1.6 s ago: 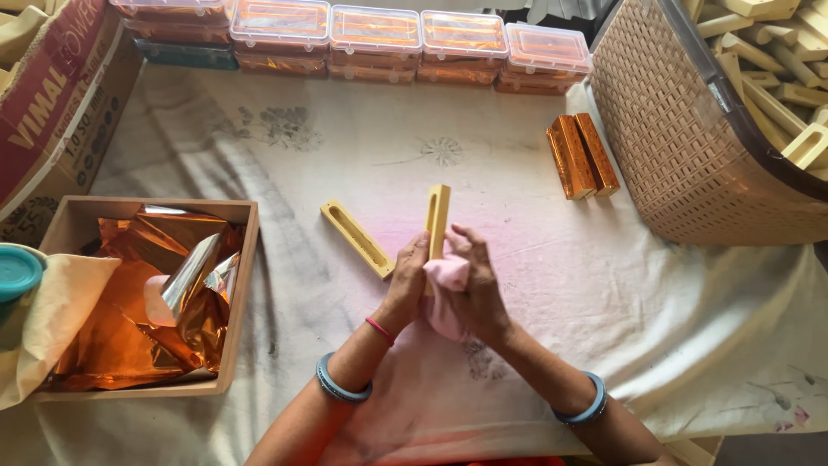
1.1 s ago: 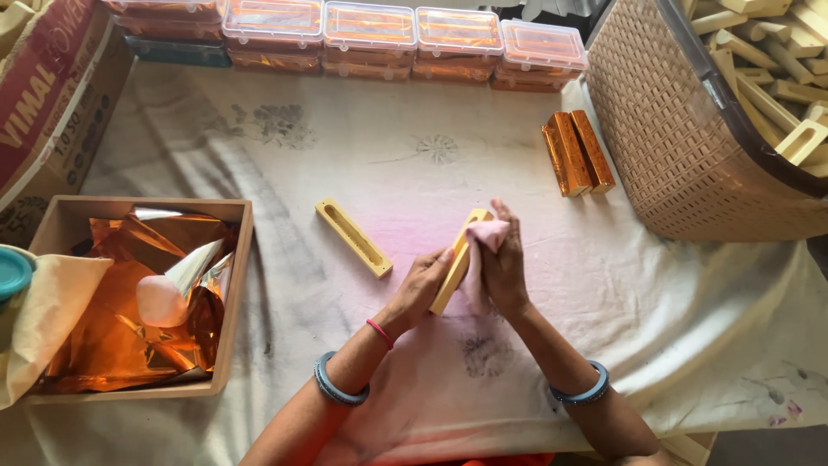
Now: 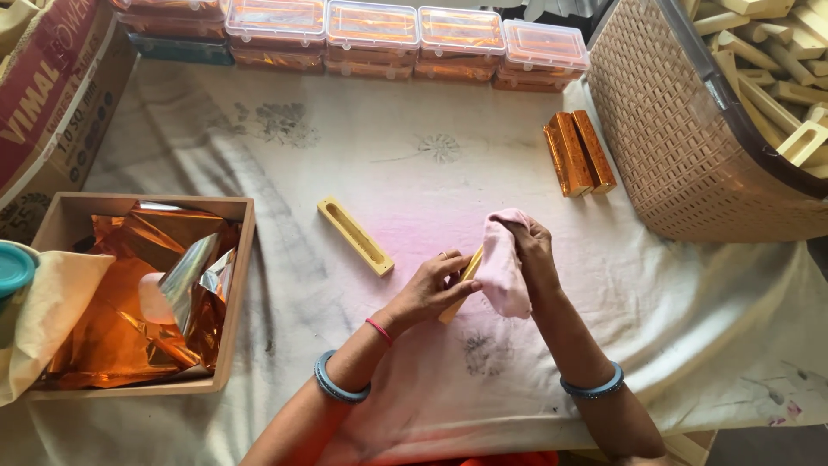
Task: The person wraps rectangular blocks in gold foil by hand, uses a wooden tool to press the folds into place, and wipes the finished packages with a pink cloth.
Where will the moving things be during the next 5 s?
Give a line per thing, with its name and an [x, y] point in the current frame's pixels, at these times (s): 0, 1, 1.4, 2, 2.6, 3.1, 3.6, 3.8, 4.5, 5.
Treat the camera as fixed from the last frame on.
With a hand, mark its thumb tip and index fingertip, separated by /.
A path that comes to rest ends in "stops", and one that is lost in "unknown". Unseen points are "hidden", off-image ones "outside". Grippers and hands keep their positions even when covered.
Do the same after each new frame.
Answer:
slotted yellow wooden block: [466, 280] [461, 263] [446, 253] [454, 261] [451, 271] [443, 265] [421, 239] [430, 256] [414, 246] [429, 258]
pink cloth: [505, 263] [497, 239] [455, 260] [473, 239] [477, 231] [466, 248] [432, 284] [464, 253] [434, 277] [459, 247]
left hand: [480, 285]/[479, 267] [449, 248]/[468, 254] [432, 237]/[455, 245] [432, 241]/[459, 267] [453, 251]/[461, 265] [434, 239]/[456, 269] [407, 226]/[424, 221] [422, 233]/[439, 237] [409, 223]/[423, 243] [434, 236]/[445, 227]
right hand: [509, 216]/[497, 220] [513, 229]/[516, 217] [466, 244]/[460, 217] [463, 241]/[463, 236] [469, 236]/[469, 227] [466, 244]/[467, 230] [420, 295]/[424, 265] [457, 252]/[457, 241] [436, 286]/[416, 281] [449, 260]/[441, 240]

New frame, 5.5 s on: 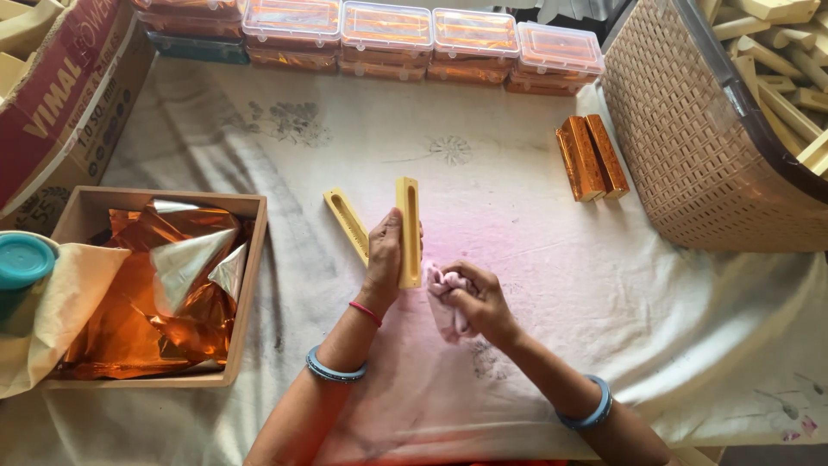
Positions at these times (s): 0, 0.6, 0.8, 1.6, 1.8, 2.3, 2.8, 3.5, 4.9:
slotted yellow wooden block: [409, 233] [419, 237] [422, 245] [418, 241] [414, 240] [447, 249] [484, 224] [525, 207] [437, 239]
slotted yellow wooden block: [353, 229] [353, 229] [353, 229] [353, 229] [353, 229] [353, 229] [365, 224] [423, 237] [430, 252]
pink cloth: [449, 300] [444, 273] [440, 273] [439, 292] [456, 296] [623, 264] stops
left hand: [397, 210]/[419, 224] [403, 213]/[427, 228] [425, 221]/[435, 226] [415, 217]/[422, 233] [412, 216]/[416, 225] [443, 234]/[435, 223] [420, 215]/[386, 191] [409, 255]/[411, 199] [407, 259]/[413, 192]
right hand: [445, 294]/[436, 283] [434, 284]/[434, 275] [435, 285]/[436, 278] [434, 283]/[439, 293] [457, 303]/[458, 301] [578, 236]/[603, 206] [497, 244]/[504, 221] [531, 222]/[547, 200] [452, 262]/[445, 225]

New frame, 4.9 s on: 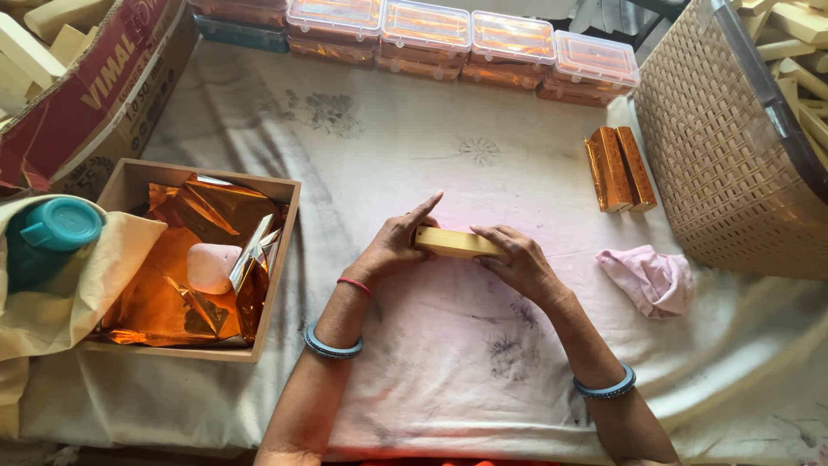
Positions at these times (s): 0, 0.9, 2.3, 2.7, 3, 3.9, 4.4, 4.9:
slotted yellow wooden block: [459, 239] [498, 212] [520, 201] [526, 212] stops
slotted yellow wooden block: [458, 250] [494, 220] [515, 208] [522, 221] stops
left hand: [431, 257]/[442, 190] [448, 248]/[441, 194] [454, 258]/[451, 204] [452, 256]/[450, 209] [489, 307]/[497, 264] [235, 245]/[220, 232] [258, 298]/[241, 284] [227, 281]/[216, 283]
right hand: [476, 262]/[472, 226] [505, 235]/[513, 209] [526, 225]/[537, 200] [591, 201]/[584, 197] [608, 207]/[588, 210] [591, 210]/[578, 210] [579, 213]/[567, 215] [576, 215]/[564, 217]

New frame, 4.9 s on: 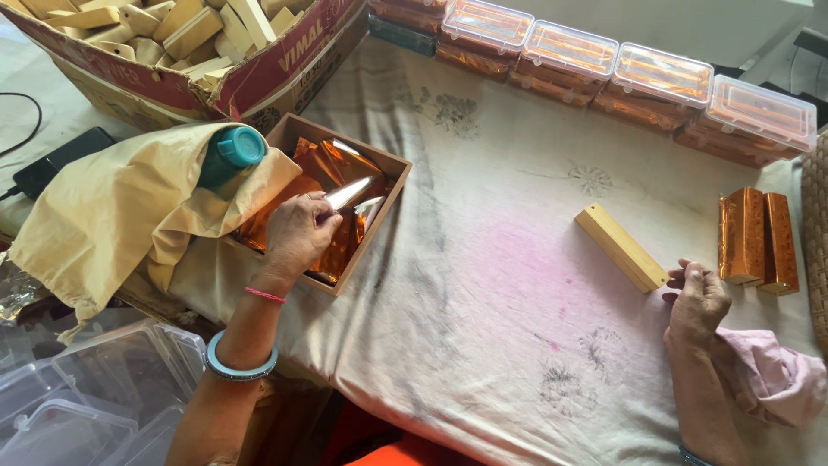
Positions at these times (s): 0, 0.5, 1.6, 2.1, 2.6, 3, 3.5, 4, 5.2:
gold and silver foil sheet: [336, 202] [342, 193] [538, 275] [555, 282] [562, 279] [548, 254] [516, 313] [523, 327] [573, 293]
left hand: [340, 217]/[333, 216] [362, 202]/[357, 203] [517, 329]/[539, 313] [534, 342]/[544, 305] [593, 332]/[594, 261] [569, 303]/[558, 285] [521, 257]/[548, 260] [535, 255]/[553, 258] [537, 291]/[528, 298]
right hand: [695, 263]/[680, 263] [696, 265]/[682, 262] [562, 288]/[592, 251] [619, 274]/[609, 276] [607, 285]/[600, 282] [548, 306]/[558, 281] [632, 284]/[588, 258] [597, 275]/[571, 252] [602, 354]/[655, 304]

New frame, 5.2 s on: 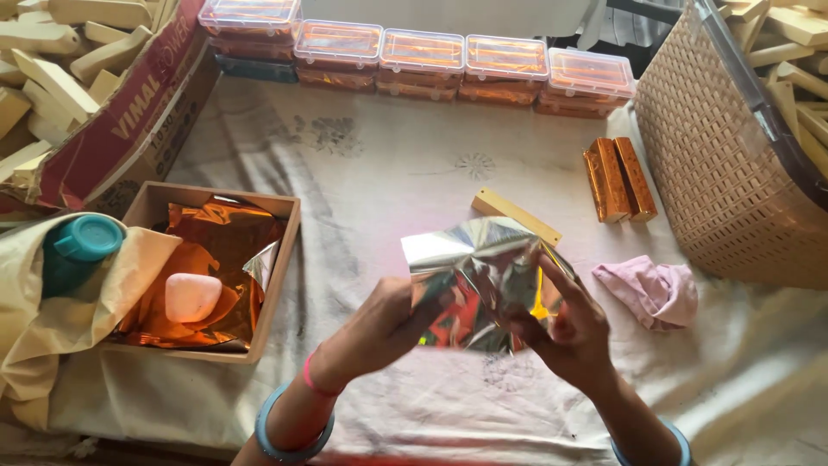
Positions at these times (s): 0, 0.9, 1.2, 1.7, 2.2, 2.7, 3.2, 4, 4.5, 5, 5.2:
slotted yellow wooden block: [519, 215] [519, 215] [519, 215] [519, 215] [519, 215] [519, 215] [519, 215] [519, 215] [519, 215] [511, 216] [537, 214]
slotted yellow wooden block: [510, 217] [510, 217] [510, 217] [510, 217] [510, 217] [510, 217] [510, 217] [510, 217] [510, 217] [506, 223] [531, 222]
gold and silver foil sheet: [481, 282] [465, 260] [448, 268] [447, 280] [448, 277] [446, 258] [448, 259] [447, 265] [446, 263] [442, 268] [442, 270]
left hand: [447, 296]/[442, 304] [430, 292]/[439, 280] [413, 277]/[417, 262] [443, 254]/[442, 229] [464, 274]/[454, 237] [461, 292]/[456, 232] [441, 271]/[459, 230] [454, 277]/[462, 247] [480, 308]/[471, 253] [476, 319]/[473, 256] [480, 327]/[474, 258]
right hand: [522, 326]/[549, 268] [493, 290]/[513, 229] [473, 277]/[492, 227] [461, 279]/[481, 226] [494, 253]/[513, 220] [474, 279]/[472, 252] [490, 294]/[477, 282] [483, 309]/[475, 268] [513, 307]/[512, 305] [519, 236]/[517, 197] [546, 235]/[553, 200]

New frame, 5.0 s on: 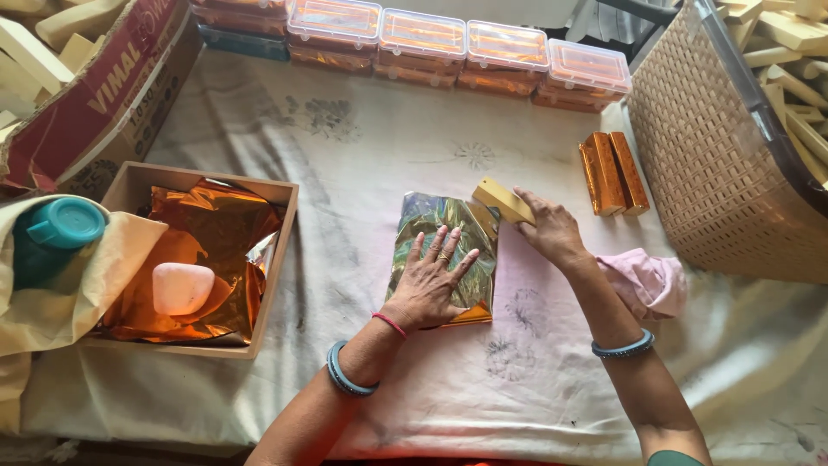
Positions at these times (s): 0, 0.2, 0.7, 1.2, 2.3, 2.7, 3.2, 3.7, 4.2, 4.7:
slotted yellow wooden block: [515, 207] [540, 206] [452, 216] [453, 216] [448, 231] [448, 231] [448, 231] [447, 237] [449, 236] [455, 239]
slotted yellow wooden block: [510, 215] [534, 214] [449, 226] [451, 226] [446, 242] [446, 242] [446, 242] [444, 246] [448, 245] [453, 247]
gold and silver foil sheet: [444, 259] [445, 262] [443, 262] [439, 262] [442, 270] [443, 271] [446, 274] stops
left hand: [477, 312]/[476, 248] [485, 320]/[478, 249] [474, 312]/[470, 246] [471, 314]/[474, 252] [478, 347]/[473, 272] [479, 347]/[473, 272] [481, 347]/[473, 272] [466, 303]/[451, 269] [430, 241]/[434, 218] [431, 235]/[436, 216]
right hand: [517, 227]/[517, 187] [543, 227]/[552, 192] [469, 236]/[459, 203] [464, 235]/[458, 204] [482, 209]/[481, 191] [466, 221]/[471, 204] [470, 220]/[464, 211] [469, 237]/[468, 229] [473, 239]/[472, 229] [486, 245]/[489, 211]

